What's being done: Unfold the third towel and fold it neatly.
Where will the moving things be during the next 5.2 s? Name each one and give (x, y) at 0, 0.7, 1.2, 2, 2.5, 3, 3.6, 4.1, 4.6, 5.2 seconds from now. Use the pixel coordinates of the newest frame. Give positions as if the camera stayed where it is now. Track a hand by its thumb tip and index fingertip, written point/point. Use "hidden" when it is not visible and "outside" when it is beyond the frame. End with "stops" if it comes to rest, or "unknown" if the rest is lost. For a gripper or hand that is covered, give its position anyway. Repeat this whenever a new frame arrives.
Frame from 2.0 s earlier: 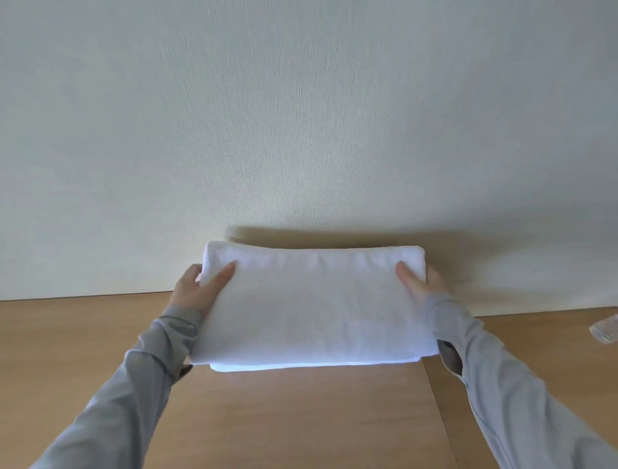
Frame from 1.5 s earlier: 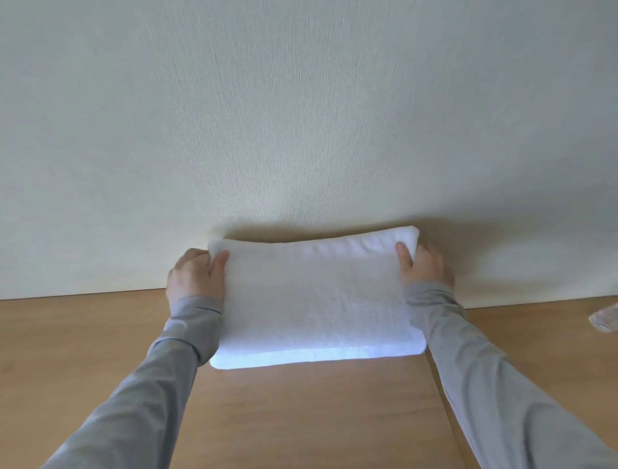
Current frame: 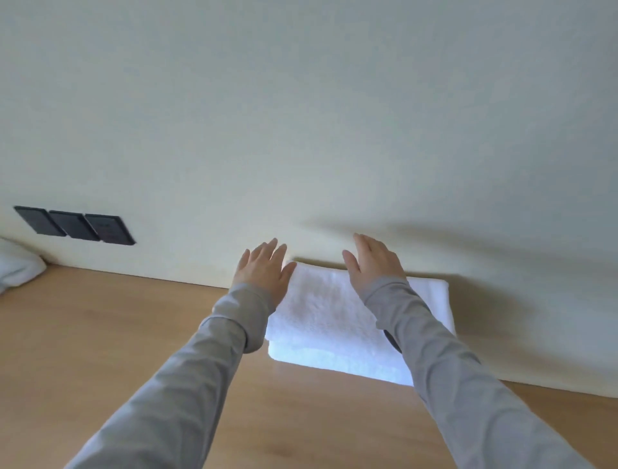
large loose white towel: (15, 265) (15, 265) (15, 265) (15, 265) (15, 265) (12, 324) outside outside (91, 328) (137, 377)
left hand: (290, 259)/(283, 238) outside outside outside outside outside outside outside outside outside
right hand: (347, 251)/(355, 234) outside outside outside outside outside outside outside outside (142, 434)/(155, 438)

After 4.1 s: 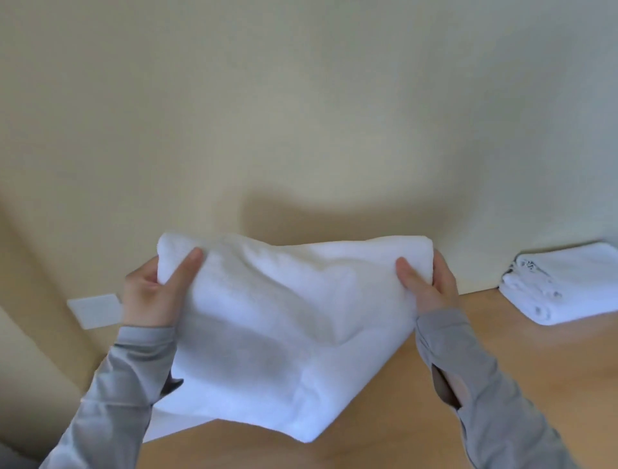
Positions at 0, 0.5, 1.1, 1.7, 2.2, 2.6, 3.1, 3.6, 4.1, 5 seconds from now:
large loose white towel: (290, 329) (451, 360) (440, 397) (450, 388) (465, 388) (469, 381) (467, 373) (466, 357) (472, 339) (496, 341)
left hand: (199, 250)/(192, 268) (424, 263)/(403, 271) (380, 412)/(339, 422) (396, 367)/(372, 384) (368, 378)/(334, 383) (355, 386)/(342, 403) (401, 405)/(382, 385) (370, 340)/(358, 363) (381, 339)/(390, 359) (427, 345)/(430, 347)
right hand: (397, 258)/(402, 245) (549, 325)/(555, 318) (561, 400)/(567, 399) (546, 362)/(547, 360) (600, 416)/(565, 375) (435, 392)/(416, 376) (361, 349)/(371, 352) (390, 352)/(390, 356) (413, 337)/(400, 328) (417, 328)/(421, 328)

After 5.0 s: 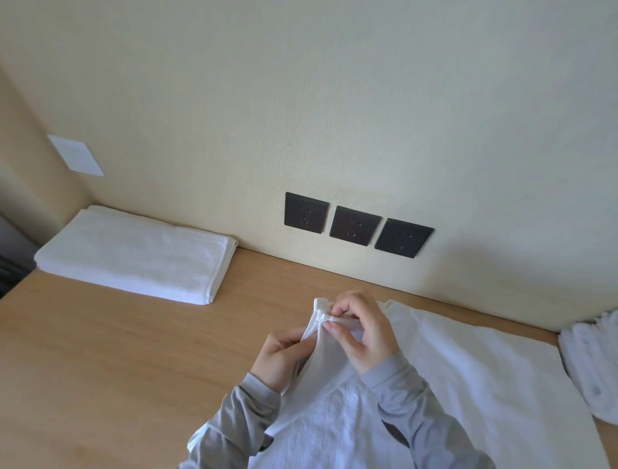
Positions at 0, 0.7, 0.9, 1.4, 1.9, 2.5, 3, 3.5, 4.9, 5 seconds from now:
large loose white towel: (435, 392) (446, 401) (446, 403) (437, 406) (399, 411) (374, 404) (373, 385) (410, 260) outside outside
left hand: (325, 341)/(332, 346) (315, 328)/(320, 351) (323, 332)/(332, 343) (323, 324)/(326, 342) (310, 363)/(314, 346) (236, 412)/(224, 409) (196, 330)/(184, 344) outside/(241, 53) unknown
right hand: (329, 316)/(336, 319) (343, 332)/(342, 331) (342, 326)/(339, 326) (345, 320)/(345, 320) (358, 318)/(357, 315) (403, 277)/(404, 275) (434, 267)/(439, 261) outside unknown

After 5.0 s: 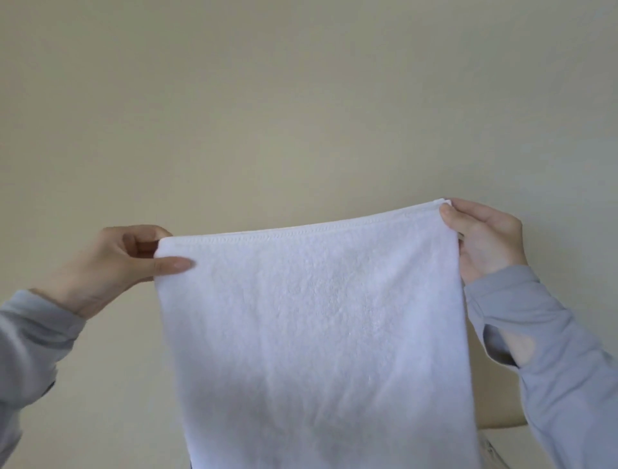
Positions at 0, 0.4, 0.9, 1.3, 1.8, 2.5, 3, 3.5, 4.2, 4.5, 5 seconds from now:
large loose white towel: (323, 367) (360, 345) (420, 344) (507, 350) outside outside outside outside stops
left hand: (186, 273)/(178, 260) (263, 172)/(265, 180) (391, 181)/(366, 190) (573, 228)/(495, 227) outside outside outside outside outside outside outside
right hand: (438, 210)/(440, 202) (541, 179)/(552, 169) (616, 182)/outside outside (398, 377)/(397, 370) outside outside outside outside outside outside

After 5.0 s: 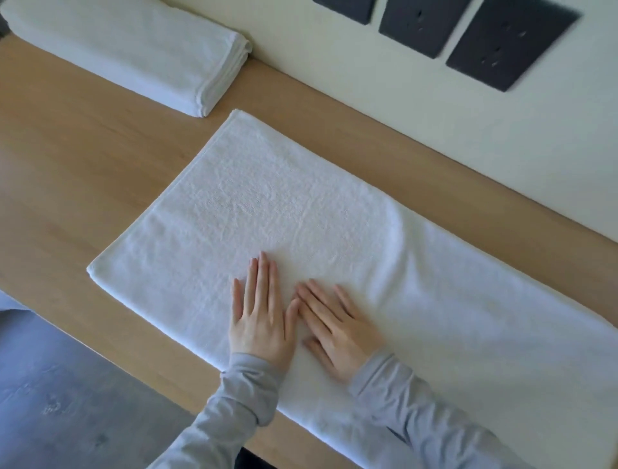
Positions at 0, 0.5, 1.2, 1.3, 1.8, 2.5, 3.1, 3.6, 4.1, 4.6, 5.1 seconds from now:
large loose white towel: (357, 309) (357, 309) (357, 309) (357, 309) (357, 309) (357, 309) (366, 321) (373, 326) stops
left hand: (294, 293)/(268, 261) (301, 298)/(271, 262) (301, 297)/(273, 258) (303, 298)/(273, 257) (400, 357)/(389, 308) (482, 403)/(460, 351) (482, 398)/(462, 348) (484, 399)/(462, 348) (484, 401)/(463, 350) (487, 402)/(461, 350) outside/(417, 461)
right hand: (307, 330)/(301, 297) (430, 262)/(453, 230) (539, 308)/(558, 282) (519, 311)/(548, 286) (438, 414)/(455, 374) (499, 403)/(494, 356) outside (608, 381)/(601, 335) outside (591, 381)/(608, 343) (578, 321)/(581, 303)

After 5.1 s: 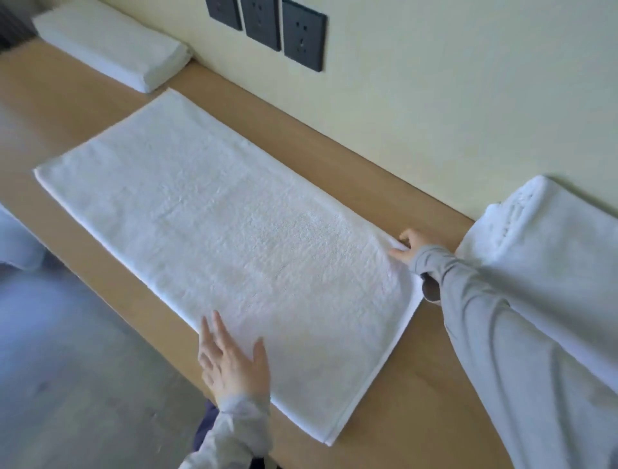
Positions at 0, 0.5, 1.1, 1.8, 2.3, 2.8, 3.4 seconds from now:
large loose white towel: (237, 247) (241, 248) (233, 244) (196, 205) (150, 163) (154, 174) (162, 168)
left hand: (259, 337)/(212, 311) (306, 380)/(305, 401) (288, 375)/(248, 367) (82, 229)/(84, 261) (7, 155)/outside (35, 141)/(43, 143) (56, 136)/(52, 154)
right hand: (388, 249)/(401, 241) (395, 261)/(412, 238) (400, 230)/(405, 216) (275, 105)/(276, 98) (151, 36)/(161, 37) (158, 86)/(149, 85) (154, 90)/(155, 82)

